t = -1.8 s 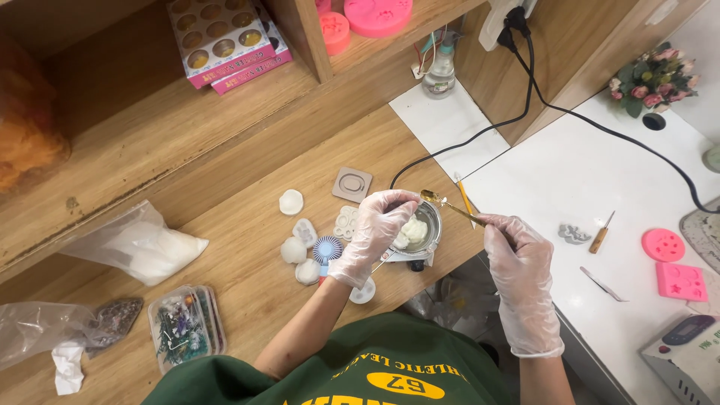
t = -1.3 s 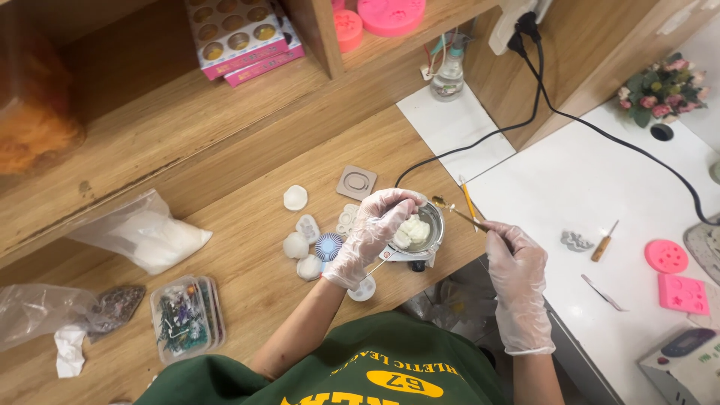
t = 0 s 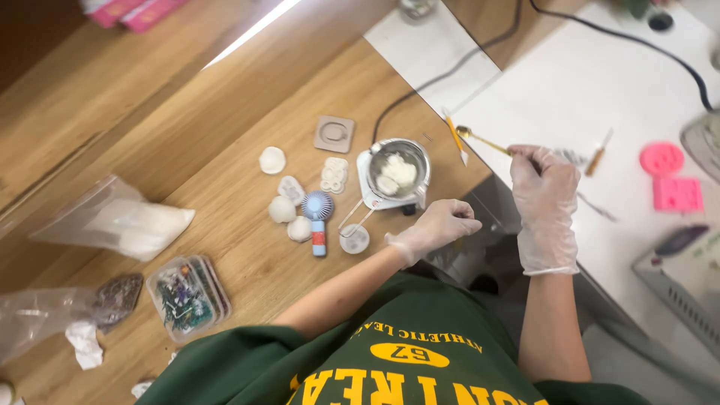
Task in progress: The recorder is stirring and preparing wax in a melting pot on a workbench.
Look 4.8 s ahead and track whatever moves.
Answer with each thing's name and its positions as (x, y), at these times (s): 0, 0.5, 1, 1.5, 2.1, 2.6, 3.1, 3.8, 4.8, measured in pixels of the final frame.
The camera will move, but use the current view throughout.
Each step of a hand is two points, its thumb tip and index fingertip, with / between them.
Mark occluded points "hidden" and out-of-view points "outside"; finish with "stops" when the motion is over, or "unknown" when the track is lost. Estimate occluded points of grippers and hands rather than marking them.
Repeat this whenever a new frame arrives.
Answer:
long gold metal spoon: (487, 142) (501, 145) (440, 131) (392, 161) (393, 159) (376, 168) (368, 171) (376, 173) (378, 170)
left hand: (473, 227)/(466, 228) (456, 214)/(461, 214) (423, 201)/(428, 193) (346, 195)/(334, 190) (350, 217)/(335, 193) (344, 215)/(332, 192) (341, 219)/(328, 197) (340, 220)/(327, 200) (339, 228)/(312, 198)
right hand: (517, 155)/(510, 151) (534, 165)/(527, 156) (473, 141)/(462, 136) (411, 154)/(411, 151) (397, 154)/(397, 152) (383, 170)/(379, 166) (373, 173)/(369, 171) (377, 174)/(375, 173) (418, 146)/(430, 127)

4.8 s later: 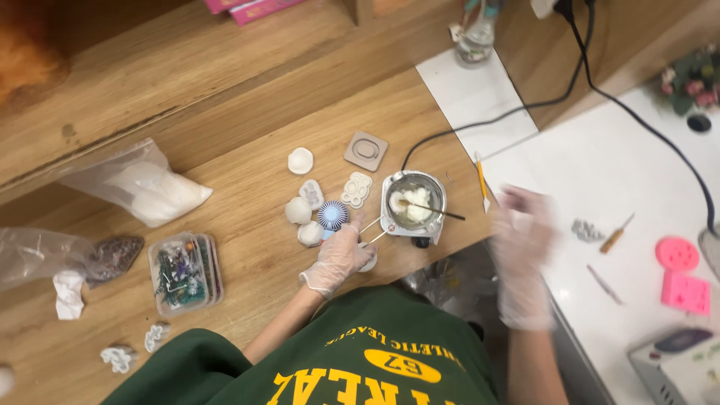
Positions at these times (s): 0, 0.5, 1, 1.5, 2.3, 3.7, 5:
long gold metal spoon: (430, 209) (430, 209) (430, 209) (430, 209) (430, 209) (426, 204) (427, 189)
left hand: (376, 247)/(361, 210) (367, 247)/(356, 214) (369, 253)/(364, 220) (380, 250)/(373, 214) stops
right hand: (490, 204)/(506, 189) (528, 235)/(543, 199) (519, 182)/(530, 166) (599, 213)/(615, 198) (614, 216)/(635, 200) (438, 204)/(433, 202) (439, 179)/(434, 185)

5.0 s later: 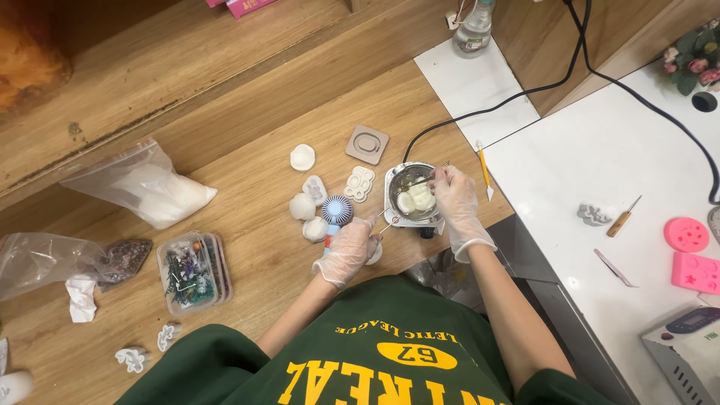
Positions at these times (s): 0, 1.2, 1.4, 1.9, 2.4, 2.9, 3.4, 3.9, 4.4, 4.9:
long gold metal spoon: (425, 181) (429, 194) (427, 198) (429, 199) (430, 203) (427, 198) (434, 202) (427, 196) (425, 204) (455, 184)
right hand: (436, 171)/(432, 177) (438, 195)/(436, 194) (438, 196)/(435, 196) (440, 198)/(437, 196) (438, 201)/(437, 198) (436, 201)/(434, 199) (437, 203)/(438, 205) (426, 202)/(424, 200) (430, 204)/(429, 205) (462, 187)/(461, 185)

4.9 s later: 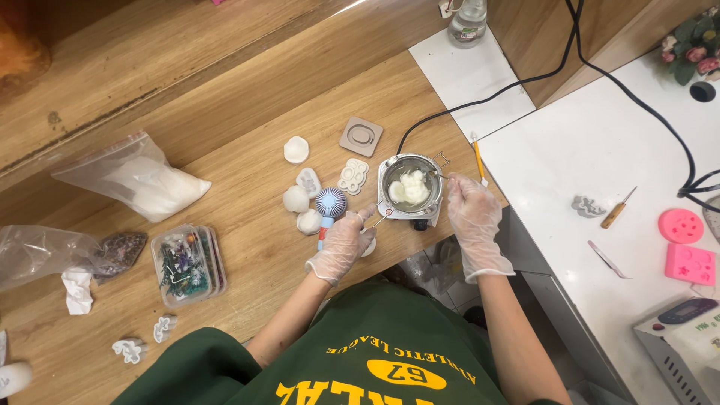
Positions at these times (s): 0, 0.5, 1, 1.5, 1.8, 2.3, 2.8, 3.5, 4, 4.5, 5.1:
long gold metal spoon: (447, 178) (443, 185) (442, 193) (444, 188) (440, 192) (442, 195) (442, 195) (444, 194) (436, 190) (433, 196) (430, 191)
right hand: (453, 181)/(452, 179) (461, 180)/(454, 183) (465, 188)/(458, 189) (452, 189)/(451, 186) (449, 197)/(446, 193) (450, 198)/(449, 192) (470, 200)/(460, 199) (459, 192)/(456, 190) (464, 192)/(454, 194) (451, 197)/(447, 197) (439, 193)/(439, 192)

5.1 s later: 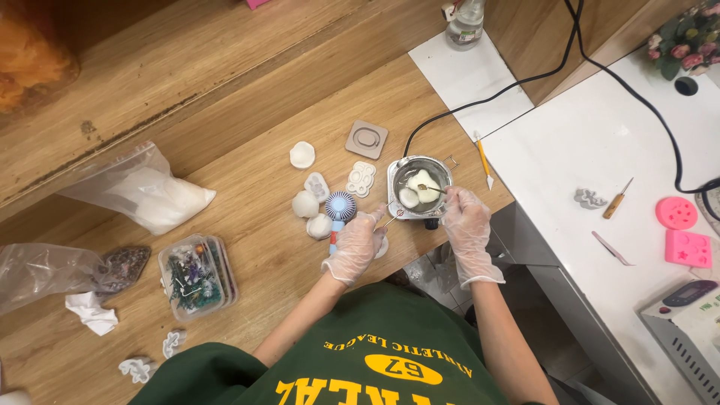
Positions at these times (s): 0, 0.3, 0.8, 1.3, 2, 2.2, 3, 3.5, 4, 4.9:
long gold metal spoon: (440, 190) (445, 188) (436, 182) (439, 180) (449, 179) (452, 175) (444, 192) (454, 187) (453, 187) (432, 208)
right hand: (450, 191)/(448, 191) (455, 189)/(453, 188) (437, 177)/(438, 179) (446, 167)/(450, 176) (472, 175)/(464, 180) (474, 170)/(468, 174) (474, 187)/(463, 191) (480, 188)/(470, 189) (474, 192)/(465, 191) (433, 220)/(434, 215)

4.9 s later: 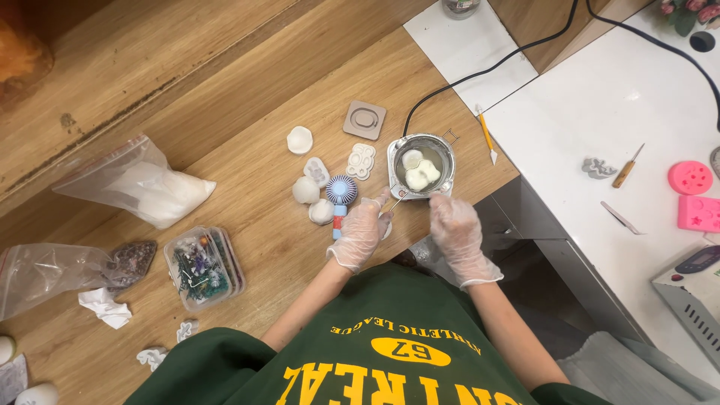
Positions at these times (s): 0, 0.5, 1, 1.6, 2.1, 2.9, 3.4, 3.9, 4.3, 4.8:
long gold metal spoon: (433, 189) (429, 197) (417, 197) (433, 191) (438, 187) (423, 197) (445, 168) (450, 179) (448, 182) (431, 190)
right hand: (435, 202)/(435, 197) (431, 208)/(432, 202) (424, 209)/(424, 203) (433, 203)/(432, 198) (437, 204)/(436, 196) (426, 206)/(426, 203) (454, 172)/(452, 169) (467, 185)/(461, 183) (454, 193)/(452, 193) (440, 201)/(439, 198)

